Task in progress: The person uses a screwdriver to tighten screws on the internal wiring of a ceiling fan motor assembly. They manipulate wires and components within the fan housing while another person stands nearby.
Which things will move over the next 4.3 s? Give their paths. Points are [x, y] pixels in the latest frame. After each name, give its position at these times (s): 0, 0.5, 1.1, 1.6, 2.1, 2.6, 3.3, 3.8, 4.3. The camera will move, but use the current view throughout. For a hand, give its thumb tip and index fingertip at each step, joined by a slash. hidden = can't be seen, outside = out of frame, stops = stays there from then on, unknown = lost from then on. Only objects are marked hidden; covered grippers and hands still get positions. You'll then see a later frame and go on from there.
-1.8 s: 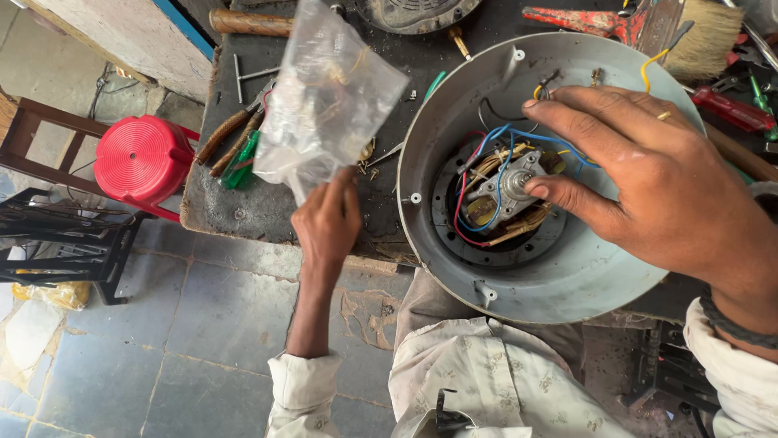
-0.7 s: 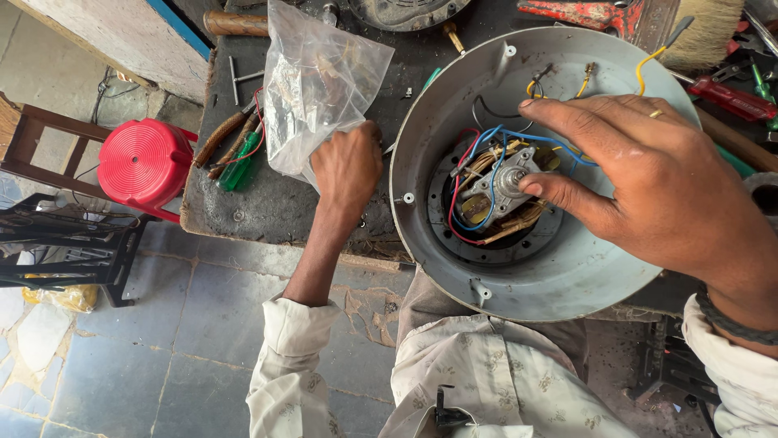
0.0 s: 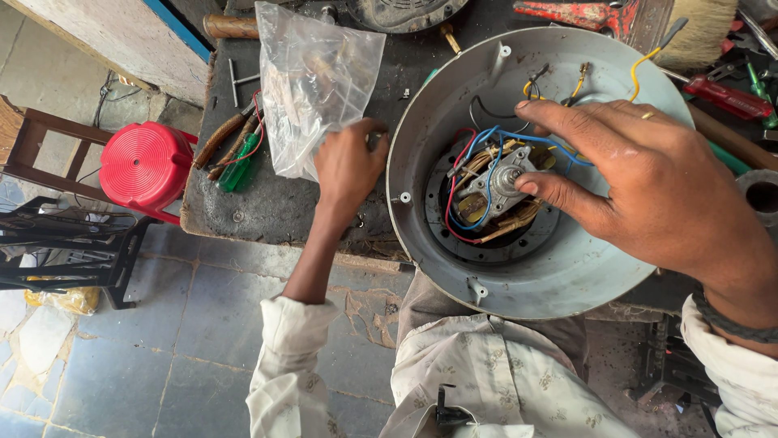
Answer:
small metal screw: hidden [262, 42] [556, 82] [559, 69] [562, 62] [566, 54] [566, 66] [568, 68] [579, 64]
red screwdriver with black-capped handle: hidden hidden hidden [722, 252] hidden hidden hidden [763, 100] [759, 82]
left hand: [384, 134]/[383, 123] [272, 52]/[275, 46] [558, 95]/[559, 69] [555, 83]/[555, 55] [551, 36]/[549, 54] [555, 67]/[563, 44] [552, 72]/[566, 48] [554, 74]/[563, 52] [569, 57]/[578, 52]
right hand: [521, 190]/[527, 109] [527, 184]/[531, 102] [532, 194]/[554, 118] [756, 113]/outside [622, 247]/[633, 209] outside unknown

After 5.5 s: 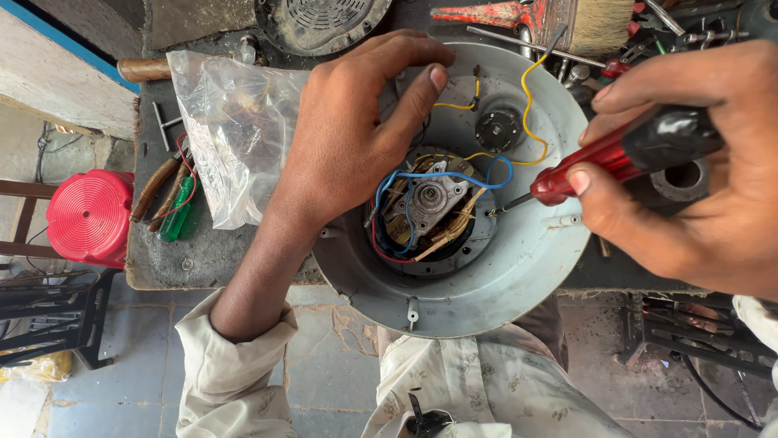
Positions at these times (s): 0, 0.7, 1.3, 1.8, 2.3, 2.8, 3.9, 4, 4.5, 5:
red screwdriver with black-capped handle: [581, 172] [561, 169] [539, 182] [541, 180] [557, 190] [545, 189] [544, 191] [547, 198] [540, 184] [556, 197]
left hand: [437, 72]/[443, 52] [438, 81]/[442, 61] [441, 85]/[445, 63] [446, 89]/[447, 68] [448, 91]/[448, 67] [446, 92]/[447, 72] [449, 95]/[447, 73] [449, 94]/[449, 72] [447, 90]/[441, 65] [411, 76]/[422, 55]
right hand: [584, 170]/[630, 79] [559, 169]/[585, 88] [529, 209]/[507, 121] [529, 208]/[528, 123] [545, 221]/[543, 119] [540, 225]/[530, 136] [521, 221]/[516, 135] [538, 223]/[529, 150] [533, 211]/[536, 135] [525, 212]/[535, 136]

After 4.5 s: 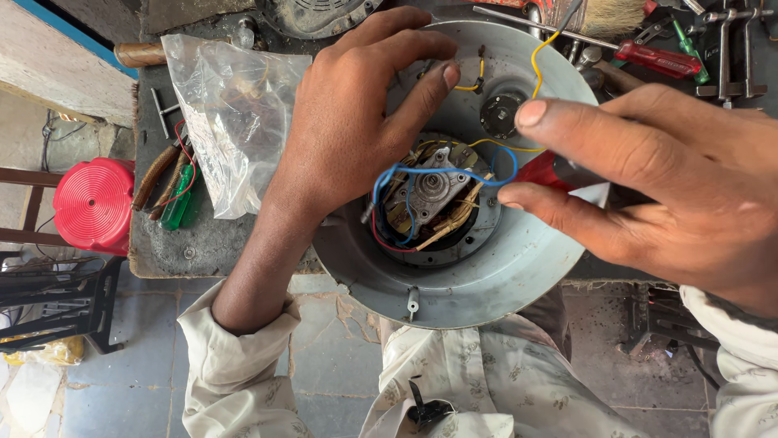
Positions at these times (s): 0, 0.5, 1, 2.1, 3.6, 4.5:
red screwdriver with black-capped handle: [545, 173] [562, 186] [542, 196] [561, 184] [561, 192] [562, 191]
left hand: [447, 75]/[441, 48] [409, 60]/[421, 38] [408, 59]/[418, 41] [418, 62]/[426, 40] stops
right hand: [537, 201]/[541, 121] [528, 203]/[540, 121] [535, 209]/[537, 147] [532, 201]/[535, 112] [534, 215]/[562, 125] [548, 216]/[564, 133]

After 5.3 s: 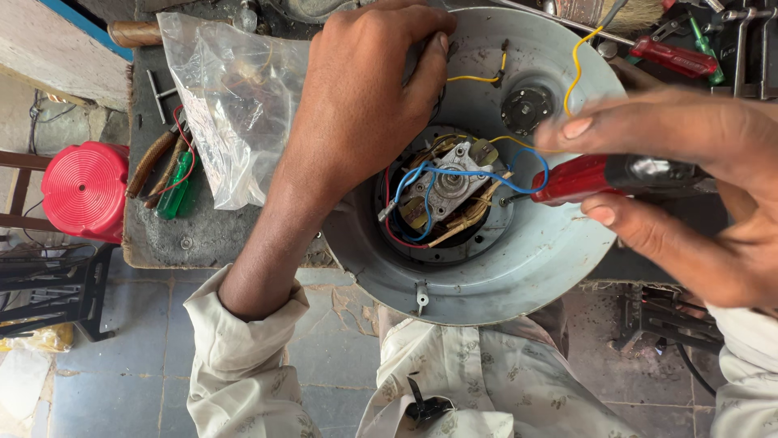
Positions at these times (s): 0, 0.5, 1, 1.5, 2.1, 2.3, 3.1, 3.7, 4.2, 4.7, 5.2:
red screwdriver with black-capped handle: [590, 178] [578, 171] [590, 177] [584, 168] [587, 173] [578, 177] [572, 184] [563, 191] [578, 191] [556, 189] [527, 194]
right hand: [579, 200]/[591, 118] [558, 200]/[590, 96] [582, 209]/[591, 135] [552, 196]/[592, 98] [579, 204]/[593, 113] [588, 204]/[604, 120] [583, 193]/[593, 139] [561, 209]/[564, 148] [594, 199]/[582, 153] [552, 166]/[567, 150] [649, 152]/[611, 208]

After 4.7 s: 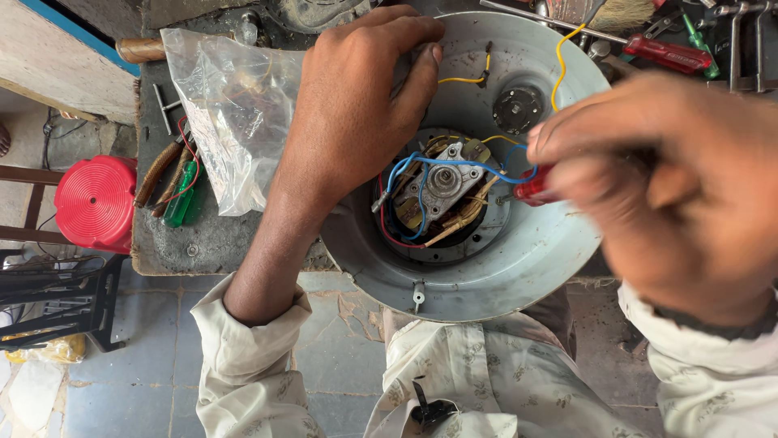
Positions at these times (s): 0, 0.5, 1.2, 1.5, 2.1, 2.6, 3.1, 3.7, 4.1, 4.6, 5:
red screwdriver with black-capped handle: [540, 186] [515, 193] [534, 182] [533, 190] [548, 174] [500, 200] [525, 193] [521, 187] [537, 180] [519, 190] [531, 180]
right hand: [534, 165]/[550, 148] [628, 147]/[598, 204] [675, 78]/[650, 170] [654, 147]/[619, 204] [620, 97]/[579, 165] [567, 250]/[577, 265] [623, 135]/[585, 185] [621, 191]/[560, 206] [640, 143]/[596, 148] [657, 188]/[619, 225] [628, 144]/[584, 150]

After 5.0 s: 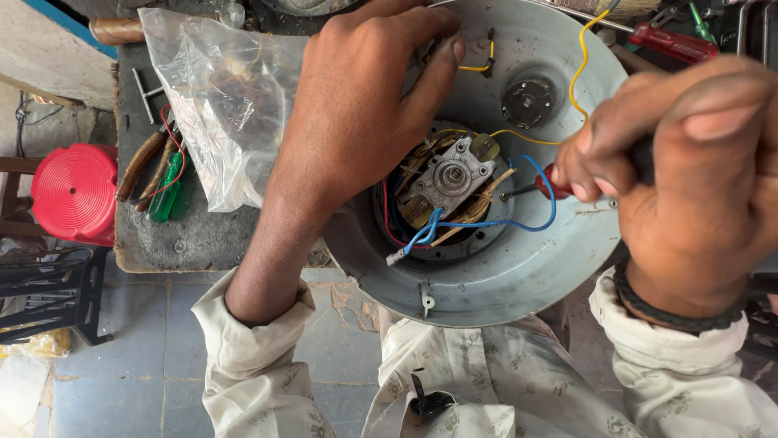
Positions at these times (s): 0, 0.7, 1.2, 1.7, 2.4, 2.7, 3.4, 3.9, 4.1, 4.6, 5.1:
red screwdriver with black-capped handle: [554, 183] [590, 184] [583, 164] [589, 175] [581, 163] [567, 161] [573, 176] [549, 190] [575, 180] [540, 195] [533, 216]
right hand: [670, 149]/[610, 152] [559, 200]/[592, 118] [558, 193]/[592, 100] [573, 191]/[581, 110] [553, 196]/[575, 94] [539, 184]/[576, 96] [561, 185]/[582, 131] [580, 184]/[624, 135] [545, 148]/[586, 120] [696, 178]/[657, 230] [603, 253]/[617, 261]

